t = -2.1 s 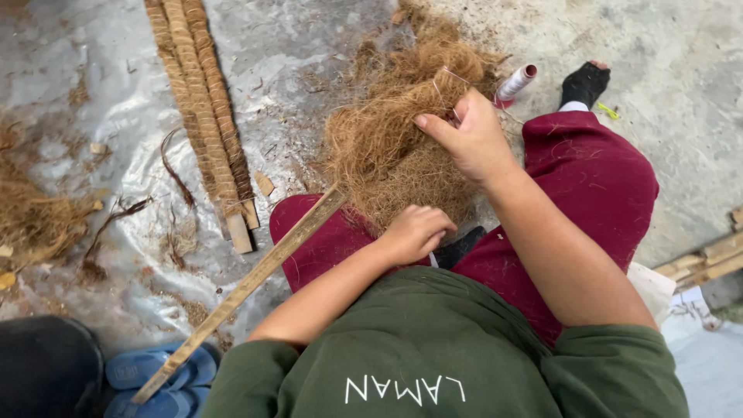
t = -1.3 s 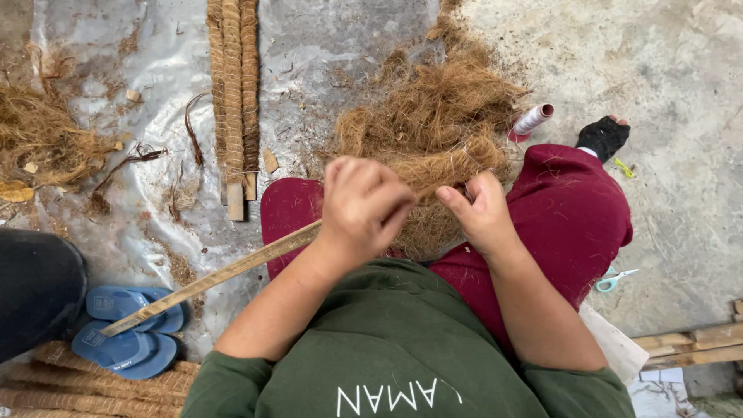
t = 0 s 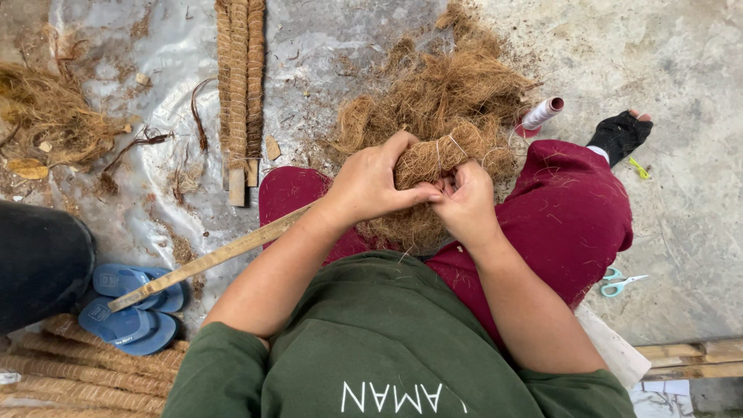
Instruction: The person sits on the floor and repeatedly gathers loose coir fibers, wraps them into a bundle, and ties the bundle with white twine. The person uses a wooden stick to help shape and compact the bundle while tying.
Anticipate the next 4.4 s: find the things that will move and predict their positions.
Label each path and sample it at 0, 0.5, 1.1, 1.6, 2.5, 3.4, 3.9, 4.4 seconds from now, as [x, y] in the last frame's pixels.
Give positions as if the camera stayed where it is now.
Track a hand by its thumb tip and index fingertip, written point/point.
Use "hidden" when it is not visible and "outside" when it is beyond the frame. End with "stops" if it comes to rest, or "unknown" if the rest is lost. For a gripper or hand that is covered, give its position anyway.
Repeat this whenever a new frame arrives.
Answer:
wooden stick wrapped with coir fiber: [297, 216] [297, 217] [307, 209] [300, 217] [298, 226] [286, 200] [281, 203] [289, 210]
white twine: [453, 149] [453, 148] [444, 153] [444, 149] [444, 164] [457, 140] [466, 162] [436, 160]
left hand: [439, 201]/[415, 145] [409, 186]/[418, 142] [400, 179]/[406, 121] [408, 185]/[406, 155] [411, 187]/[414, 157] [398, 156]/[383, 140] [396, 157]/[387, 135] [407, 169]/[395, 145]
right hand: [418, 185]/[427, 165] [422, 189]/[443, 187] [448, 175]/[446, 175] [448, 170]/[446, 160] [445, 171]/[450, 157] [527, 165]/[513, 179] [533, 208]/[524, 219] [446, 179]/[448, 185]

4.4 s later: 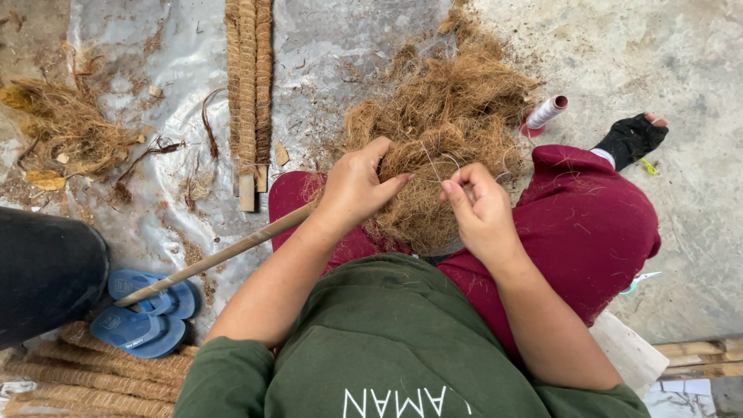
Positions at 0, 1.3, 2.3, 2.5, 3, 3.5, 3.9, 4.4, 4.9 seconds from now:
wooden stick wrapped with coir fiber: [295, 217] [297, 221] [275, 197] [289, 203] [299, 212] [372, 215] [319, 224] [306, 206] [360, 205]
white twine: [439, 166] [444, 155] [411, 120] [427, 129] [444, 146] [459, 173] [450, 161] [427, 156] [440, 167]
left hand: [410, 176]/[398, 152] [415, 186]/[407, 160] [391, 135]/[375, 126] [404, 151]/[394, 144] [429, 158]/[422, 150] [432, 176]/[436, 198] [427, 186]/[415, 170] [408, 157]/[395, 144] [412, 160]/[416, 192]
right hand: [449, 185]/[451, 190] [437, 169]/[437, 160] [418, 139]/[418, 160] [430, 152]/[431, 166] [446, 171]/[444, 184] [445, 194]/[448, 163] [436, 174]/[441, 159] [432, 171]/[430, 183] [435, 183]/[434, 153]

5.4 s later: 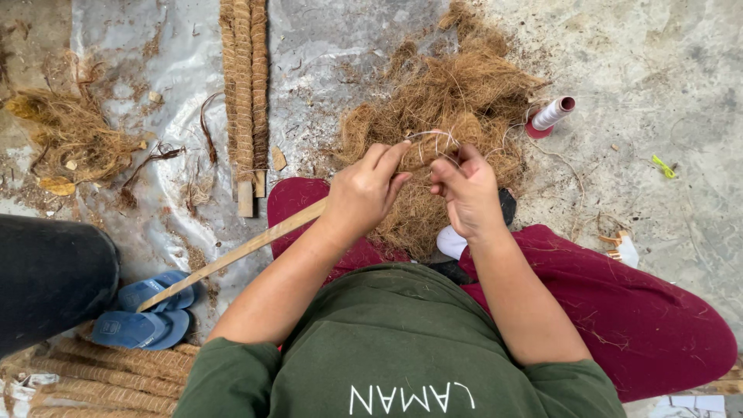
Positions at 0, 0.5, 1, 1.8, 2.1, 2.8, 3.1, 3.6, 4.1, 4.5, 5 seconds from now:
wooden stick wrapped with coir fiber: [308, 215] [291, 203] [298, 208] [358, 200] [356, 199] [303, 229] [287, 224] [369, 192] [355, 215] [359, 212] [293, 230]
white twine: [434, 139] [423, 148] [413, 159] [431, 156] [429, 158] [435, 166] [413, 165] [430, 155] [435, 177] [429, 175] [435, 165]
left hand: [411, 175]/[407, 142] [394, 146]/[395, 121] [398, 152]/[395, 137] [393, 161]/[407, 173] [391, 162]/[405, 178] [409, 193]/[400, 170] [400, 168]/[384, 169] [394, 162]/[398, 182] [403, 175]/[400, 202] [402, 191]/[397, 194] [388, 205]/[383, 189]
right hand: [442, 165]/[447, 154] [471, 151]/[473, 163] [418, 186]/[418, 207] [415, 193]/[421, 202] [416, 186]/[420, 192] [417, 185]/[419, 173] [416, 180]/[432, 202] [417, 177]/[416, 179] [412, 198]/[417, 169] [411, 197]/[416, 168] [415, 187]/[421, 164]

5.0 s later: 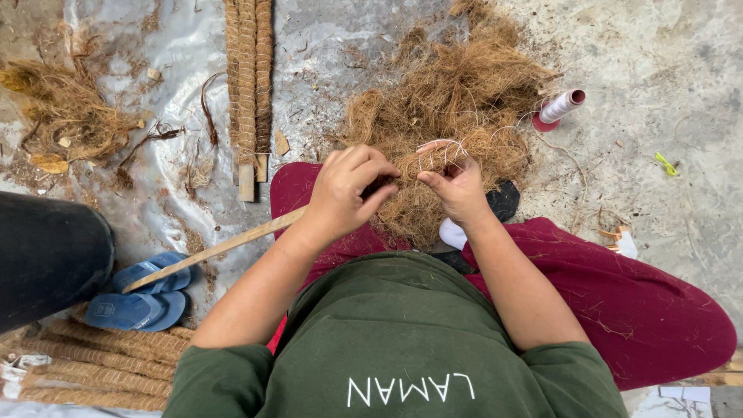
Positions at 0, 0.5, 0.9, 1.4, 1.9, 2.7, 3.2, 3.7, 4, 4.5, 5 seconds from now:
wooden stick wrapped with coir fiber: [297, 215] [273, 228] [346, 195] [291, 216] [342, 184] [283, 227] [346, 202] [308, 221] [312, 220] [301, 203] [283, 215]
white twine: [441, 154] [438, 161] [431, 170] [434, 155] [444, 149] [451, 163] [442, 172] [447, 170] [440, 172] [421, 146] [419, 154]
left hand: [395, 193]/[390, 176] [387, 181]/[378, 167] [373, 164]/[365, 168] [385, 198]/[363, 172] [353, 166]/[346, 161] [369, 172]/[364, 171] [359, 180]/[350, 171] [430, 205]/[414, 144] [428, 209]/[406, 162] [395, 173]/[382, 157] [396, 182]/[389, 172]
right hand: [421, 175]/[427, 153] [418, 181]/[422, 157] [412, 194]/[419, 162] [417, 177]/[426, 149] [427, 171]/[436, 145] [432, 186]/[436, 155] [423, 194]/[425, 163] [430, 191]/[433, 158] [425, 194]/[430, 160] [405, 186]/[419, 194] [409, 175]/[416, 189]

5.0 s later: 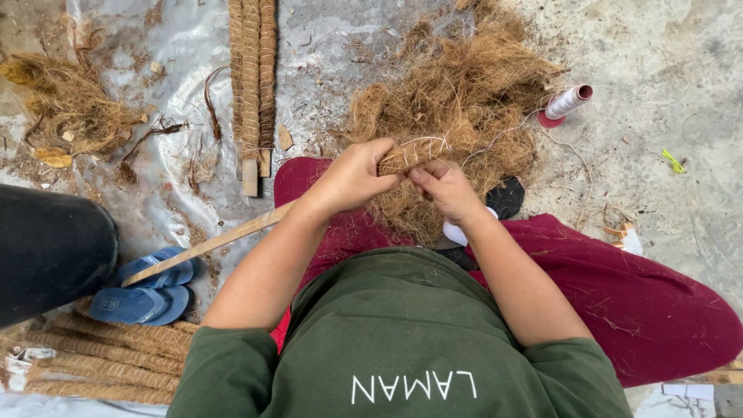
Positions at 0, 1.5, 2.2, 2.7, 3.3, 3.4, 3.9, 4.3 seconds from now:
wooden stick wrapped with coir fiber: [287, 210] [277, 212] [272, 228] [282, 212] [346, 212] [345, 212] [343, 217] [286, 223]
white twine: [424, 150] [429, 147] [446, 155] [422, 158] [448, 170] [449, 174] [450, 178] [448, 166]
left hand: [400, 178]/[394, 168] [403, 169]/[381, 166] [417, 182]/[400, 175] [407, 157]/[389, 152] [405, 169]/[403, 198] [407, 175]/[405, 204] [409, 183]/[400, 212] [414, 192]/[404, 170]
right hand: [414, 170]/[420, 185] [419, 169]/[420, 177] [425, 171]/[427, 164] [428, 168]/[439, 192] [418, 191]/[424, 161] [417, 195]/[423, 165] [421, 203]/[423, 171] [422, 188]/[426, 163]

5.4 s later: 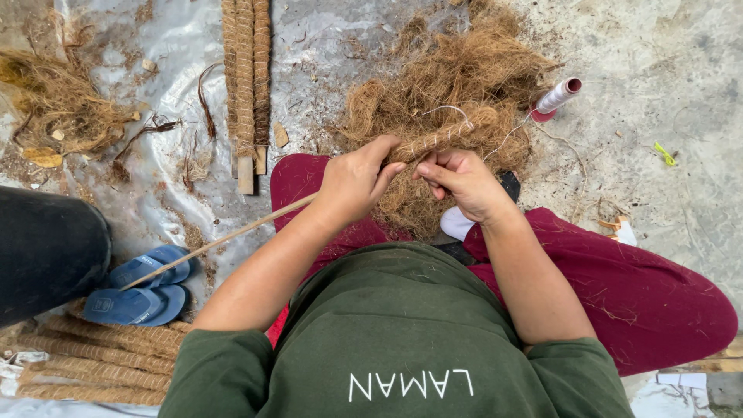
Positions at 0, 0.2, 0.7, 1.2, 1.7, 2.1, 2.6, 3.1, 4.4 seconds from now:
wooden stick wrapped with coir fiber: [302, 202] [297, 205] [343, 191] [344, 190] [386, 183] [272, 217] [371, 181] [353, 196] [312, 202]
white twine: [441, 139] [442, 140] [443, 146] [444, 145] [450, 160] [421, 151] [452, 159] [457, 160] [444, 156]
left hand: [403, 164]/[396, 141] [407, 159]/[400, 146] [402, 153]/[421, 149] [404, 150]/[406, 172] [410, 170]/[405, 170] [408, 157]/[389, 153] [404, 158]/[401, 176] [412, 160]/[411, 189] [408, 172]/[388, 167]
right hand: [424, 167]/[420, 174] [428, 164]/[426, 164] [438, 164]/[421, 141] [432, 167]/[424, 148] [425, 177]/[433, 160] [420, 169]/[423, 185] [418, 168]/[419, 178] [426, 177]/[426, 168] [435, 176]/[429, 182]

